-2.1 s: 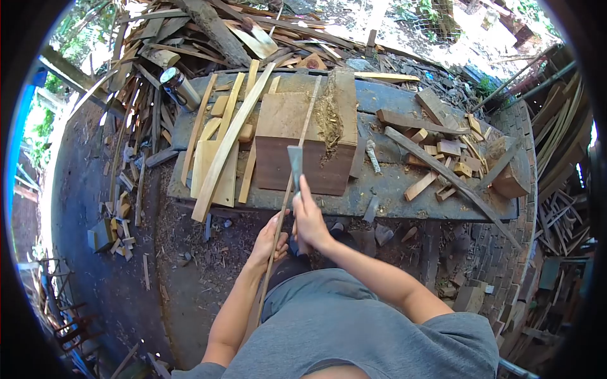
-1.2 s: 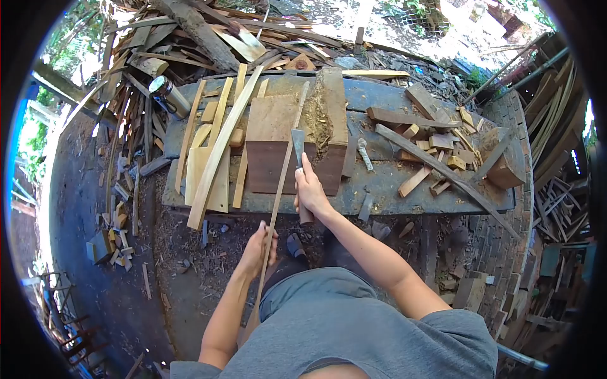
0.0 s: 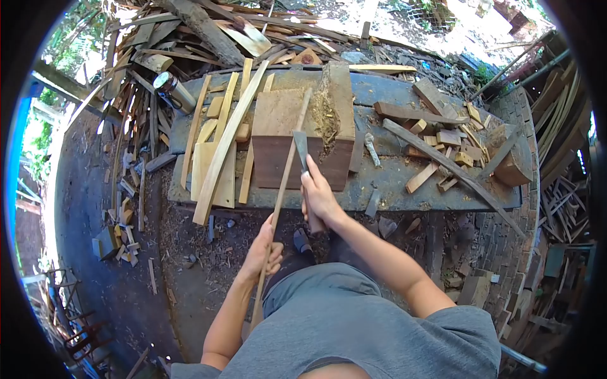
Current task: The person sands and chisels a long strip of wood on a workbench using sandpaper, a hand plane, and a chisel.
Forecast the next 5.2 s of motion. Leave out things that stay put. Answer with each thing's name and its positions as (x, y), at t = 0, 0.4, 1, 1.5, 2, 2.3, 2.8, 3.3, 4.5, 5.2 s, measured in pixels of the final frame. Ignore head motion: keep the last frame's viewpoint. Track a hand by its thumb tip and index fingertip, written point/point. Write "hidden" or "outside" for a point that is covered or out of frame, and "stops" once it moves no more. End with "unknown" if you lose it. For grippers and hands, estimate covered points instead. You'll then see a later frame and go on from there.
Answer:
long thin wooden strip: (279, 203) (282, 203) (281, 204) (283, 205) (278, 213) (277, 213) (279, 212) (278, 211) (279, 216) (277, 226)
wide chisel with wooden handle: (307, 178) (307, 171) (306, 175) (313, 155) (314, 170) (306, 158) (305, 165) (308, 157) (317, 144) (375, 165)
left hand: (269, 225)/(277, 214) (272, 231)/(277, 219) (271, 234)/(276, 222) (272, 243)/(277, 230) (268, 259)/(270, 243) (274, 264)/(270, 242) (276, 271)/(266, 246) (272, 269)/(264, 246) (274, 266)/(273, 247) (264, 247)/(281, 236)
right hand: (303, 174)/(308, 156) (302, 169)/(309, 152) (304, 167)/(310, 150) (307, 148)/(316, 136) (312, 168)/(318, 151) (304, 154)/(310, 139) (305, 155)/(311, 139) (305, 151)/(311, 137) (314, 136)/(318, 123) (377, 157)/(375, 164)

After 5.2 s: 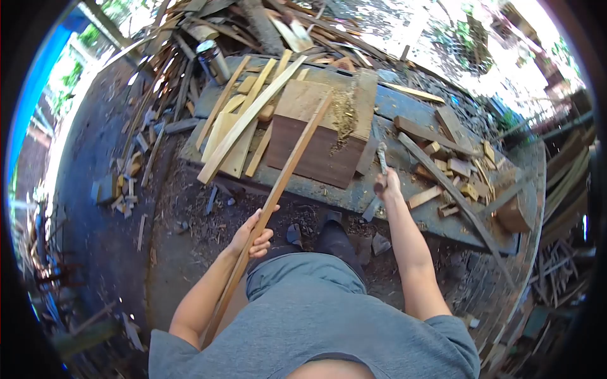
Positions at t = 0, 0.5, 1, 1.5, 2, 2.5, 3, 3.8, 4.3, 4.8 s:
long thin wooden strip: (275, 195) (294, 182) (301, 192) (280, 52) (343, 85) (310, 122) (307, 128) (308, 130) (315, 124) (266, 104)
wide chisel with wooden handle: (382, 172) (398, 183) stops
left hand: (257, 210)/(276, 206) (297, 214)/(295, 195) (290, 213)/(294, 178) (306, 164)/(322, 128) (290, 203)/(280, 173) (254, 232)/(260, 231) (244, 248)/(248, 253) (242, 255)/(231, 245) (267, 251)/(253, 246) (247, 227)/(235, 230)
right hand: (386, 164)/(382, 171) (396, 181)/(406, 176) (357, 144)/(352, 123) (348, 133)/(343, 123) (310, 115)/(303, 118) (289, 157)/(284, 162) (295, 151)/(293, 154) (292, 153)/(288, 154) (299, 155)/(296, 158) (339, 165)/(336, 169)

